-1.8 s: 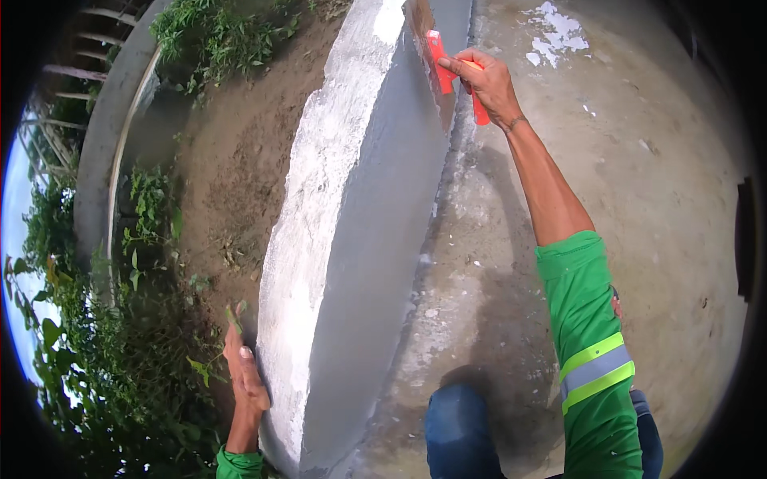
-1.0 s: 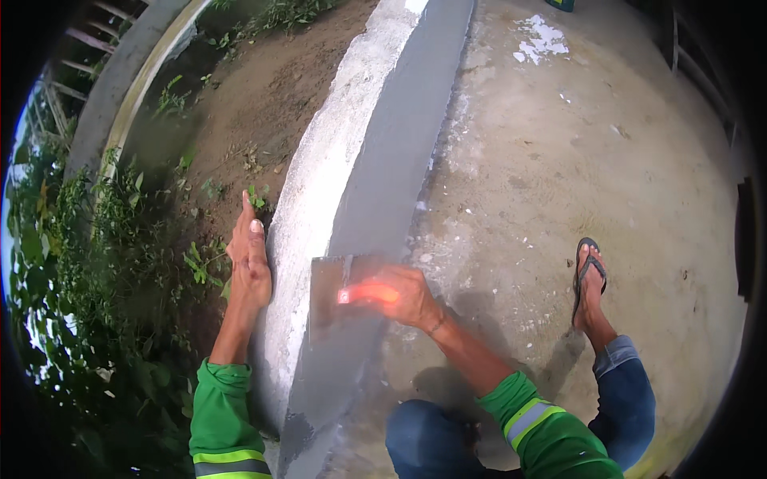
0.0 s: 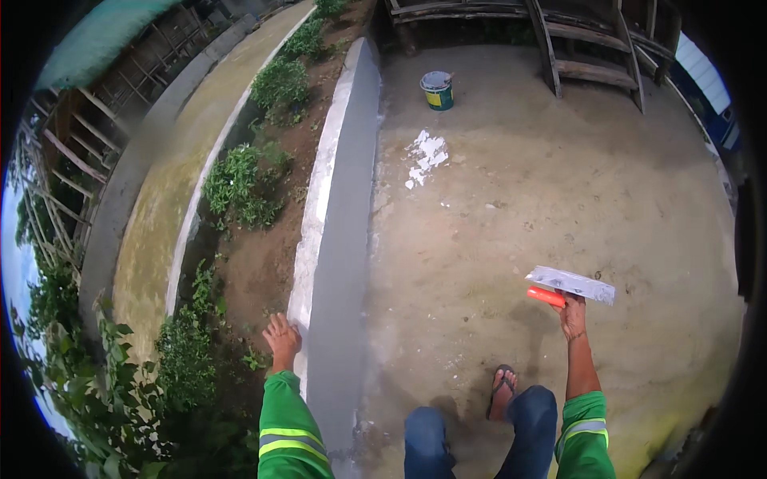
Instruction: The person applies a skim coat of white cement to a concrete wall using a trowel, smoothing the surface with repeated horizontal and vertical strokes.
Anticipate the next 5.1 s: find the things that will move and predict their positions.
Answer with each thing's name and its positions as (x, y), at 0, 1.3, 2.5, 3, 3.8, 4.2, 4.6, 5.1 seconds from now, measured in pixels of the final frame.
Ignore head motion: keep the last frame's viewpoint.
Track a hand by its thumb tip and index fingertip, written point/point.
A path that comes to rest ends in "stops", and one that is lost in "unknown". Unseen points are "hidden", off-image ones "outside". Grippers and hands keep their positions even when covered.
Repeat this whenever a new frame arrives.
metal trowel with orange handle: (568, 287) (712, 257) (636, 49) (611, 41) (573, 33) (579, 34) outside (521, 10)
left hand: (302, 321)/(289, 309) (357, 452)/(353, 456) (578, 178)/(580, 191) (598, 73)/(599, 83) (691, 122)/(688, 119) (698, 116)/(696, 119) (701, 140)/(700, 140) (686, 125)/(683, 123)
right hand: (574, 291)/(578, 281) (711, 257)/(710, 257) (633, 46)/(635, 53) (592, 38)/(595, 42) (577, 34)/(574, 37) (580, 36)/(579, 39) outside (538, 14)/(528, 14)

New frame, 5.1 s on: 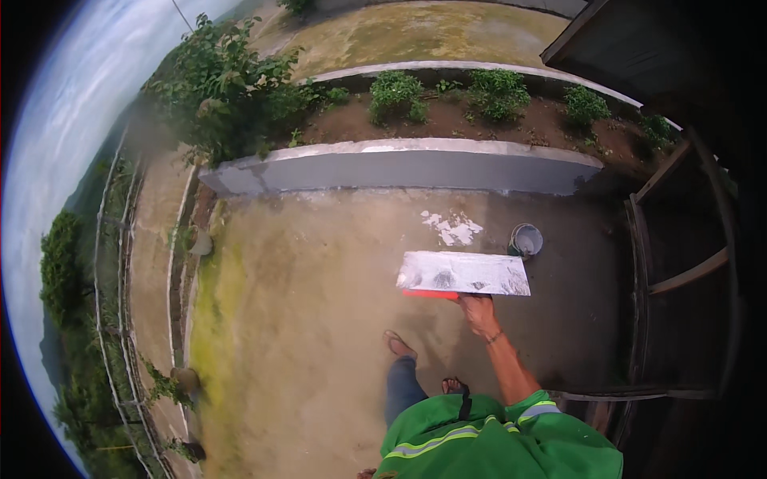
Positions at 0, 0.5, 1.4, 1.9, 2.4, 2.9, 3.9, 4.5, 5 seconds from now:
metal trowel with orange handle: (463, 275) (437, 219) (384, 193) (384, 189) (376, 189) (378, 188) (383, 185) (391, 191) (384, 164)
left hand: (352, 459)/(359, 461) (291, 284)/(297, 288) (331, 159)/(333, 162) (310, 162)/(309, 162) (312, 164)/(309, 165) (313, 167)/(314, 172) (323, 155)/(325, 162) (325, 155)/(323, 163) (329, 155)/(330, 161)
right hand: (460, 297)/(461, 285) (429, 230)/(435, 220) (379, 195)/(381, 194) (381, 188)/(380, 190) (374, 191)/(375, 188) (376, 187)/(375, 188) (381, 189)/(383, 183) (391, 191)/(390, 190) (383, 165)/(382, 167)

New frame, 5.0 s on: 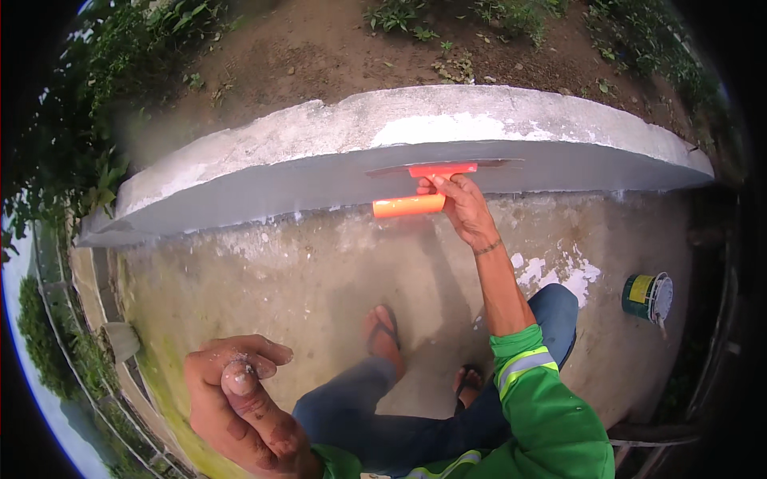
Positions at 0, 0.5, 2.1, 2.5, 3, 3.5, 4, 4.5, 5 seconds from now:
metal trowel with orange handle: (441, 172) (444, 228) (360, 234) (350, 223) (344, 207) (295, 162) (329, 241) (315, 220) (281, 191)
left hand: (226, 370)/(257, 369) (217, 399)/(250, 386) (207, 426)/(225, 412) (199, 414)/(215, 412) (192, 391)/(207, 391) (216, 359)/(234, 359) (216, 412)/(236, 413) (200, 409)/(221, 413) (207, 396)/(223, 398)
right hand: (440, 179)/(431, 181) (440, 242)/(436, 220) (356, 239)/(354, 224) (344, 230)/(342, 225) (337, 212)/(340, 216) (282, 181)/(275, 177) (324, 251)/(320, 245) (308, 225)/(307, 221) (270, 200)/(270, 201)

